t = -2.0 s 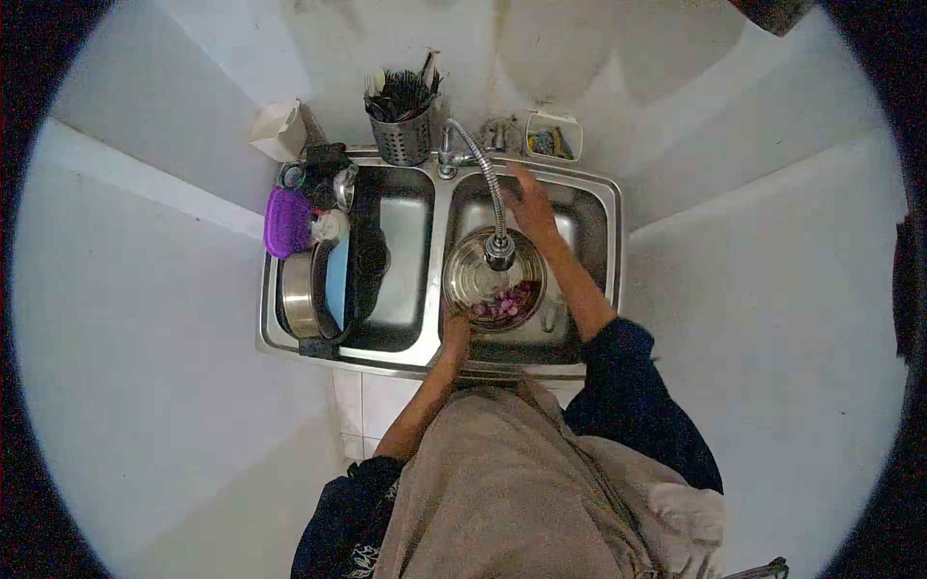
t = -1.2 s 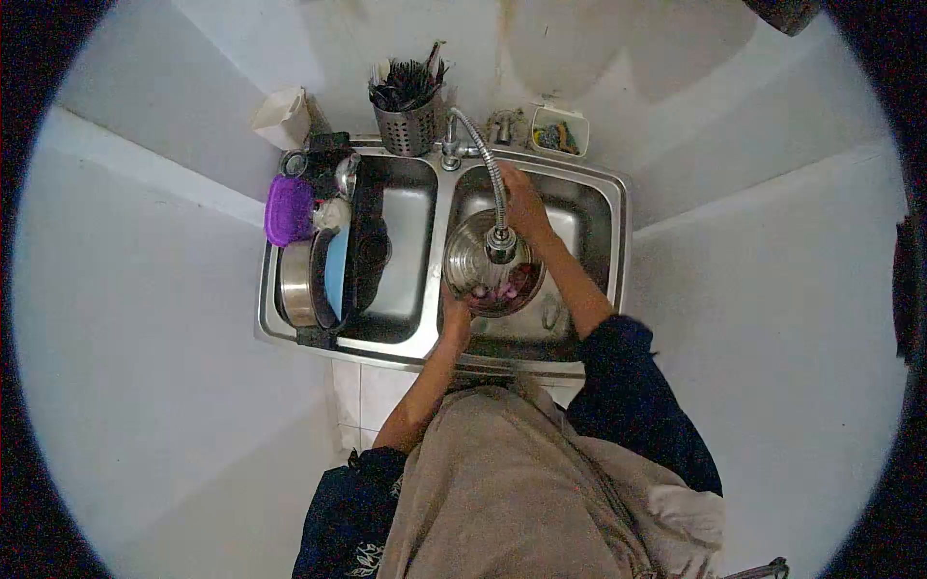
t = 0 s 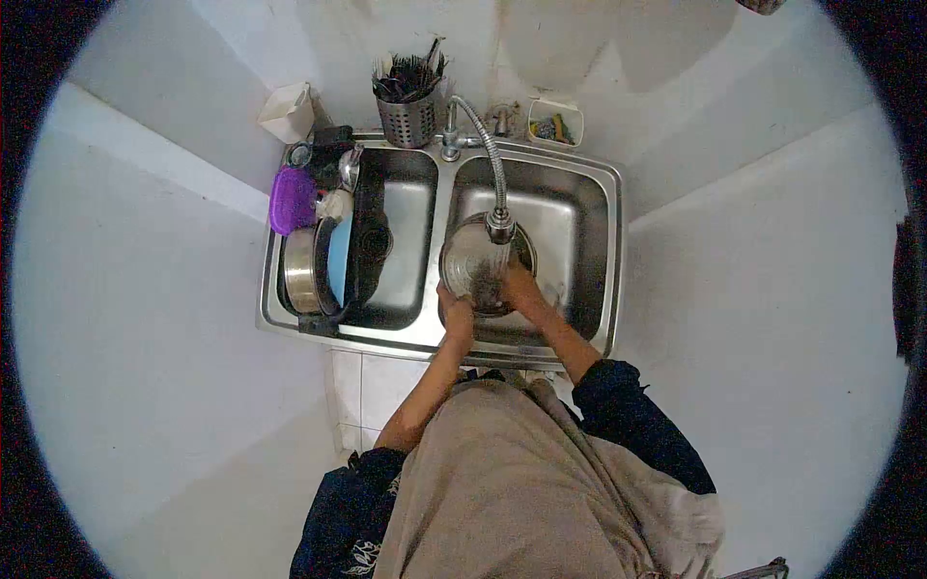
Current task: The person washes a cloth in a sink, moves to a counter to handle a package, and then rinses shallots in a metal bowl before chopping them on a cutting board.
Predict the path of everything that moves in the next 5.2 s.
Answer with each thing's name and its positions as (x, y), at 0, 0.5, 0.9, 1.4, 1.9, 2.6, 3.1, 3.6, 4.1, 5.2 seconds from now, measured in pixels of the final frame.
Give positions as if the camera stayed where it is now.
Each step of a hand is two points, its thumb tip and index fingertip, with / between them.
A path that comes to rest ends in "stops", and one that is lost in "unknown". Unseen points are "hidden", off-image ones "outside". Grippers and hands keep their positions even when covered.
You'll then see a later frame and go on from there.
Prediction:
round metal bowl: (488, 265) (493, 262) (481, 261) (470, 269) (469, 264) (486, 262) (483, 259) (503, 260) (535, 260) (512, 273)
left hand: (468, 298)/(448, 274) (473, 295)/(449, 274) (466, 285)/(443, 270) (451, 306)/(426, 287) (454, 289)/(430, 271) (459, 295)/(439, 267) (461, 292)/(440, 267) (474, 282)/(451, 274) (460, 287)/(446, 273) (486, 292)/(474, 282)
right hand: (501, 281)/(504, 271) (500, 288)/(502, 269) (513, 243)/(512, 236) (495, 113)/(480, 129) (497, 257)/(502, 238) (495, 290)/(493, 268) (492, 280)/(490, 261) (537, 275)/(545, 256) (550, 290)/(562, 274) (513, 300)/(510, 258)

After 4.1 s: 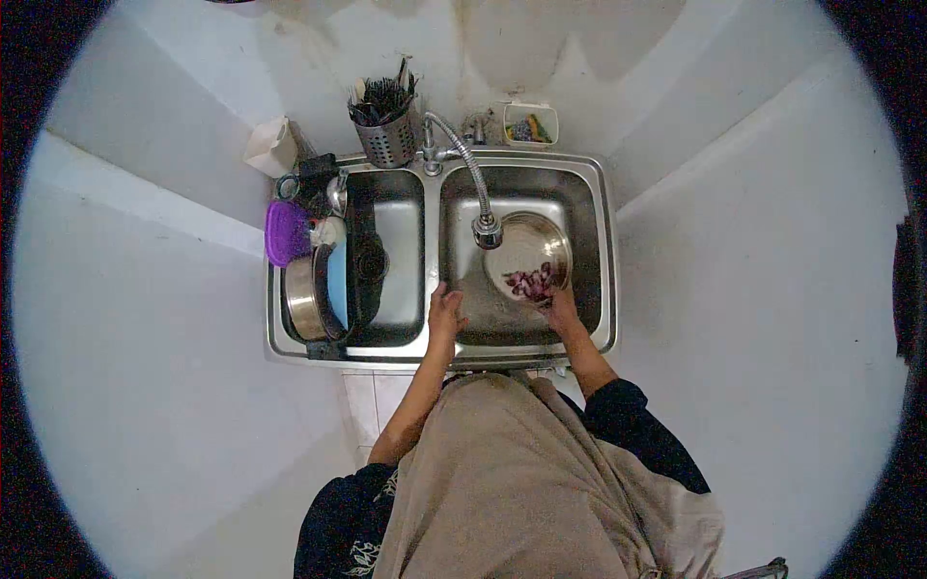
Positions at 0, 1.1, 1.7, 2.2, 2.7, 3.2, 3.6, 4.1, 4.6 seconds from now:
round metal bowl: (527, 259) (507, 275) (515, 268) (510, 264) (508, 265) (516, 264) (495, 261) (520, 273) (519, 272)
left hand: (458, 294)/(443, 283) (484, 297)/(471, 288) (478, 281)/(495, 284) (469, 266)/(459, 267) (459, 268)/(472, 267) (463, 265)/(472, 261) (449, 264)/(450, 262) (453, 291)/(443, 275) (454, 303)/(457, 292)
right hand: (546, 287)/(555, 269) (510, 301)/(502, 261) (526, 294)/(513, 258) (514, 293)/(510, 260) (510, 277)/(508, 261) (486, 297)/(483, 282) (542, 259)/(562, 239) (551, 292)/(555, 286) (543, 295)/(550, 288)

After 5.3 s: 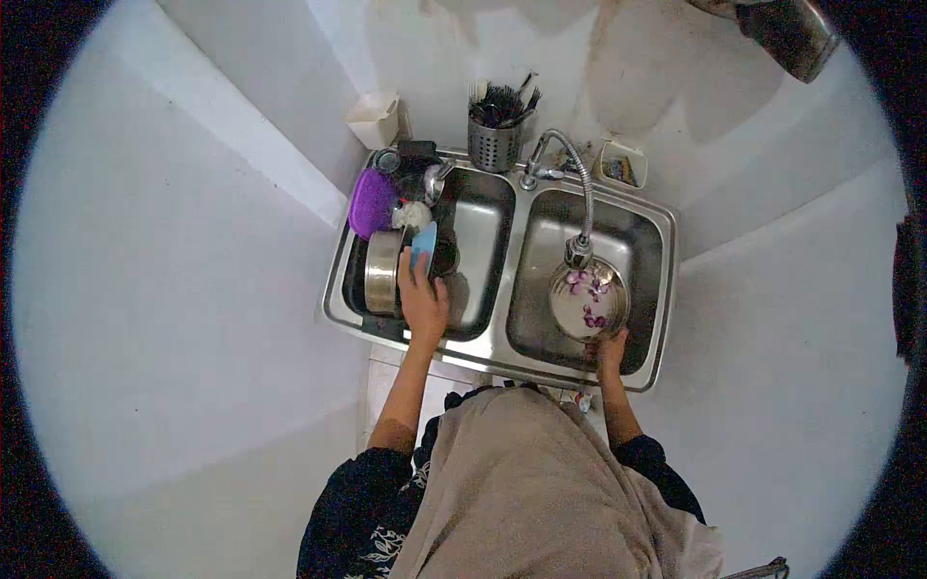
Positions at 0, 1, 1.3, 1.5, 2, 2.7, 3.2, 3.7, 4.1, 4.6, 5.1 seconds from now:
round metal bowl: (588, 298) (586, 296) (586, 298) (596, 303) (623, 317) (609, 440) outside outside outside outside outside
light blue plate: (424, 249) (428, 253) (445, 261) (464, 272) (502, 301) hidden hidden hidden hidden hidden hidden
left hand: (436, 279)/(423, 254) (426, 299)/(427, 256) (443, 303)/(442, 267) (447, 293)/(435, 274) (476, 294)/(477, 286) (586, 392)/(596, 399) outside outside outside outside outside
right hand: (604, 333)/(614, 326) (599, 329)/(606, 324) (603, 326)/(613, 319) (612, 334)/(617, 327) (630, 358)/(643, 349) (608, 484)/(628, 475) outside outside outside outside outside

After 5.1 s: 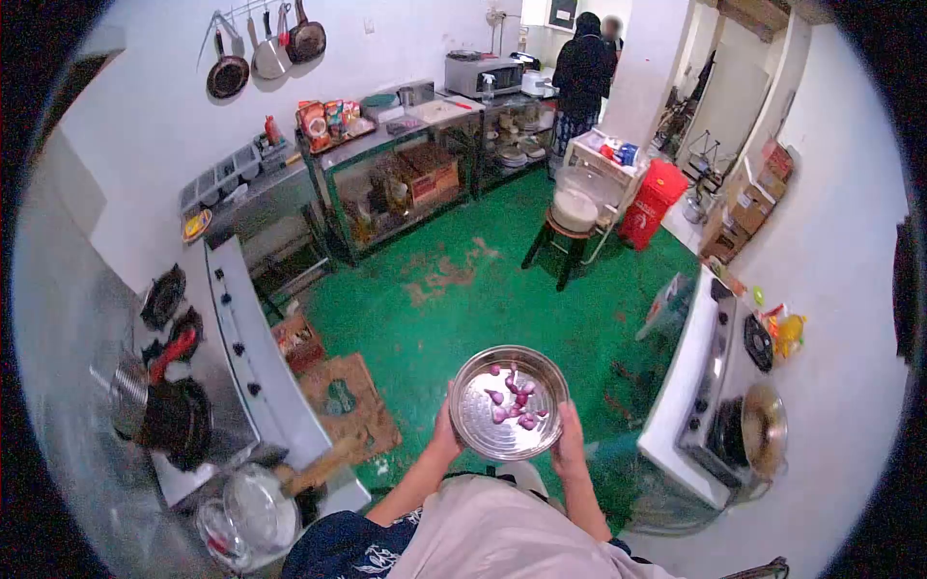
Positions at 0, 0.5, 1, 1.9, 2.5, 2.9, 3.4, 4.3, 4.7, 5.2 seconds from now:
round metal bowl: (508, 402) (493, 386) (470, 270) (465, 135) (416, 150) (403, 152) stops
light blue plate: hidden hidden hidden (444, 157) hidden hidden hidden hidden (427, 142) (427, 142)
clear plastic container of shallots: (404, 123) (404, 123) (404, 123) (414, 127) (362, 164) (346, 168) (342, 177) stops
red-handled knife: (456, 103) (456, 103) (456, 103) (456, 103) (456, 103) (456, 103) (456, 103) (456, 103) (482, 133) (476, 135)
single peeled shallot: hidden hidden hidden hidden hidden hidden hidden (399, 141) (445, 130) (453, 140)
left hand: (436, 399)/(464, 397) (443, 377)/(462, 369) (422, 255)/(447, 256) (389, 164)/(386, 167) (345, 198)/(339, 200) (327, 193)/(321, 196) (320, 196)/(313, 199) (404, 146)/(400, 144) (449, 131)/(445, 129) (453, 141)/(451, 140)
right hand: (550, 424)/(540, 409) (530, 376)/(516, 372) (501, 271)/(492, 265) (487, 134)/(478, 137) (438, 145)/(430, 147) (427, 146)/(422, 150) (419, 141)/(416, 146) (479, 132)/(481, 131) (489, 140)/(490, 134) (484, 140)/(482, 137)

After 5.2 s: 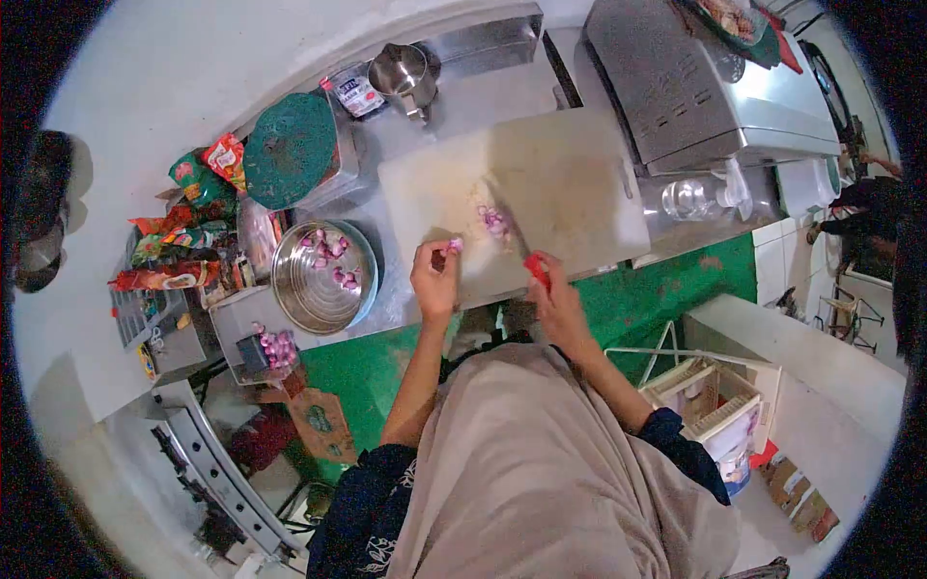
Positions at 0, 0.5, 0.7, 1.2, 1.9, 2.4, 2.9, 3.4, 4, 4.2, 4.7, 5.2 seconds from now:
red-handled knife: (523, 246) (480, 267) (471, 267) (471, 272) (468, 255) (474, 277) (473, 270) (474, 273) (474, 280) (473, 278) (470, 264) (476, 283)
right hand: (535, 281)/(539, 256) (487, 313)/(490, 273) (483, 321)/(480, 278) (485, 325)/(478, 277) (483, 307)/(473, 264) (488, 328)/(483, 284) (486, 319)/(478, 277) (489, 319)/(483, 278) (485, 329)/(481, 286) (486, 328)/(481, 285) (483, 311)/(476, 270) (492, 332)/(484, 289)

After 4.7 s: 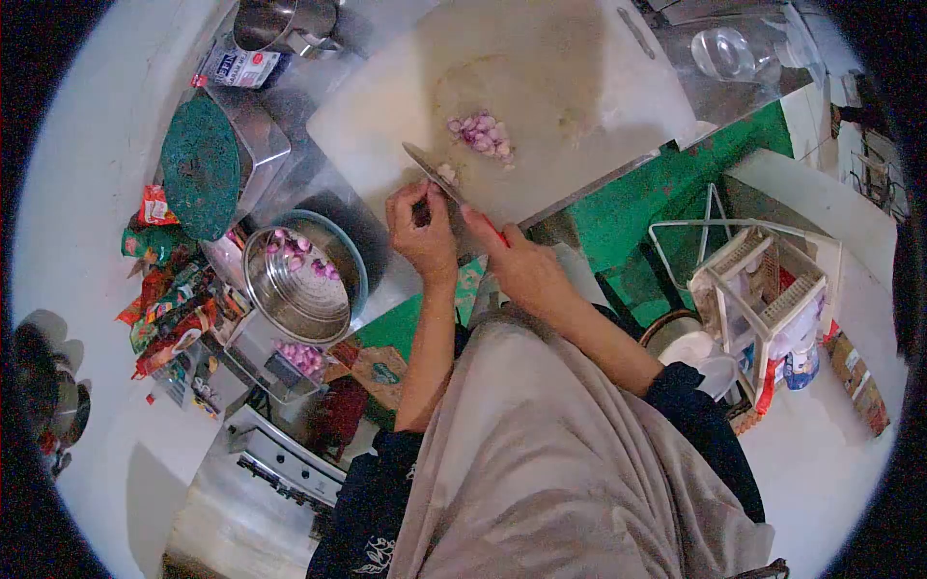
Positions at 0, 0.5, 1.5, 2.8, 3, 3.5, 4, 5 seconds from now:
red-handled knife: (462, 203) (478, 226) (468, 209) (459, 199) (479, 219) (480, 226) (465, 215) (478, 225)
right hand: (500, 256)/(472, 209) (519, 280)/(492, 231) (504, 265)/(482, 216) (494, 253)/(467, 205) (516, 272)/(491, 226) (518, 278)/(493, 232) (505, 270)/(477, 222) (516, 278)/(490, 232)

